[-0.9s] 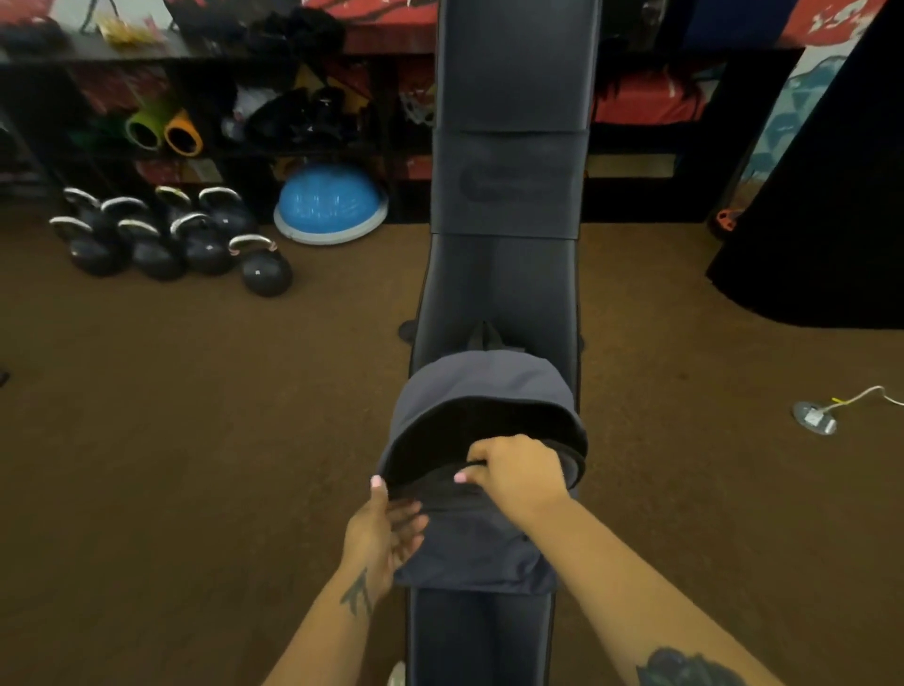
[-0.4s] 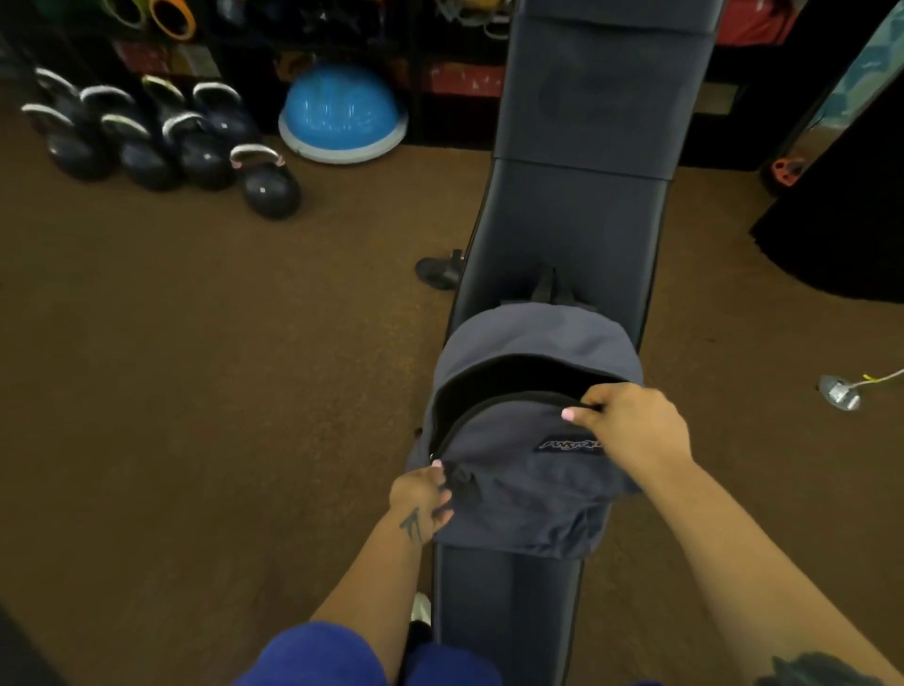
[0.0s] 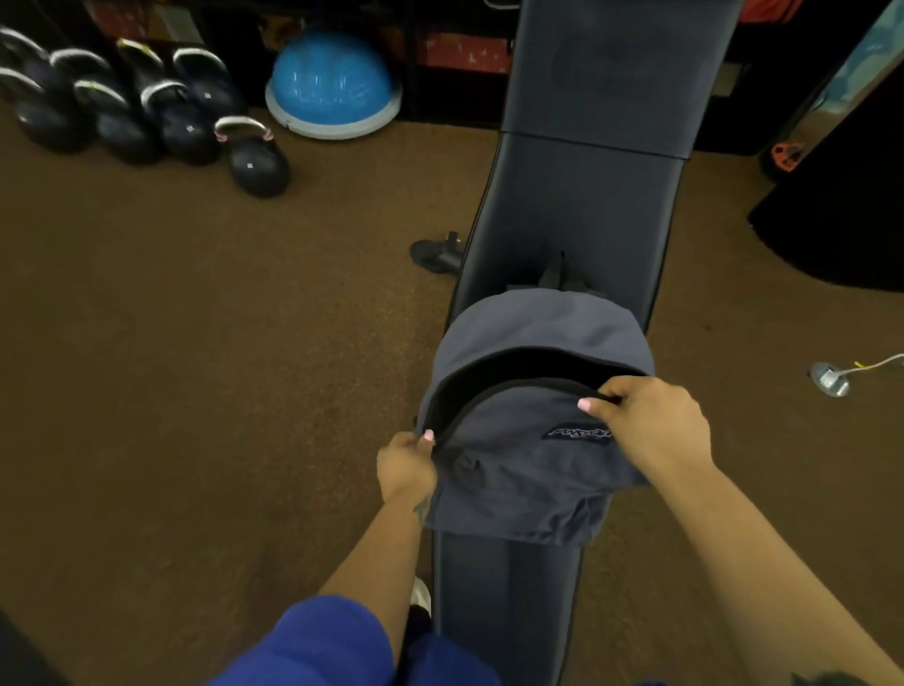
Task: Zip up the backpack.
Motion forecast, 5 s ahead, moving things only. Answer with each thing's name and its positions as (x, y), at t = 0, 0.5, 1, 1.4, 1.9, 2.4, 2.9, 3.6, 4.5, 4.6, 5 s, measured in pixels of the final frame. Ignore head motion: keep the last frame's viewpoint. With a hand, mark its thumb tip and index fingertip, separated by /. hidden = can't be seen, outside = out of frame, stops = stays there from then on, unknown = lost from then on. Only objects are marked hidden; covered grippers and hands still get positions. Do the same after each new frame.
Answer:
left hand: (425, 433)/(423, 444) (411, 443)/(419, 452) (411, 446)/(418, 455) (411, 450)/(408, 454) (425, 469)/(429, 470) (432, 469)/(434, 465) (427, 475)/(421, 469) (420, 464)/(399, 446) (416, 450)/(418, 458) (413, 450)/(419, 455) (413, 436)/(415, 449)
right hand: (583, 394)/(595, 395) (420, 455)/(417, 447) (422, 455)/(434, 448) (430, 450)/(434, 455) (434, 452)/(445, 456) (435, 455)/(440, 460) (440, 464)/(435, 461) (421, 455)/(423, 451) (425, 433)/(432, 435) (424, 432)/(431, 434) (425, 424)/(436, 426)

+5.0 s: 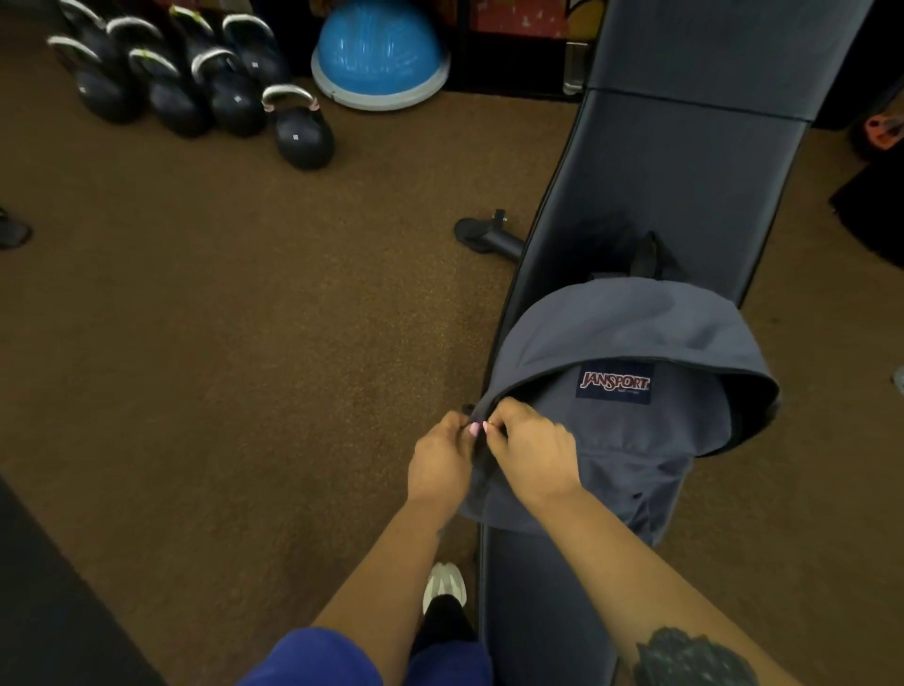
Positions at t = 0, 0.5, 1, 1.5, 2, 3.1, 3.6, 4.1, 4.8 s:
gray-blue JanSport backpack: (619, 403) (621, 397) (620, 402) (613, 406) (612, 412) (629, 416) (631, 418) (641, 419) (646, 418)
left hand: (471, 427)/(473, 440) (472, 431)/(473, 429) (479, 432)/(474, 422) (480, 432)/(476, 427) (481, 427)/(473, 419) (573, 351)/(567, 342) (565, 347)/(565, 339) (746, 361)/(730, 353) (743, 343)/(718, 339)
right hand: (488, 416)/(497, 418) (489, 405)/(500, 405) (489, 407)/(496, 403) (514, 377)/(528, 381) (593, 334)/(604, 349) (663, 324)/(671, 343) (761, 351)/(755, 368) (762, 349)/(743, 367) (783, 382)/(766, 389)

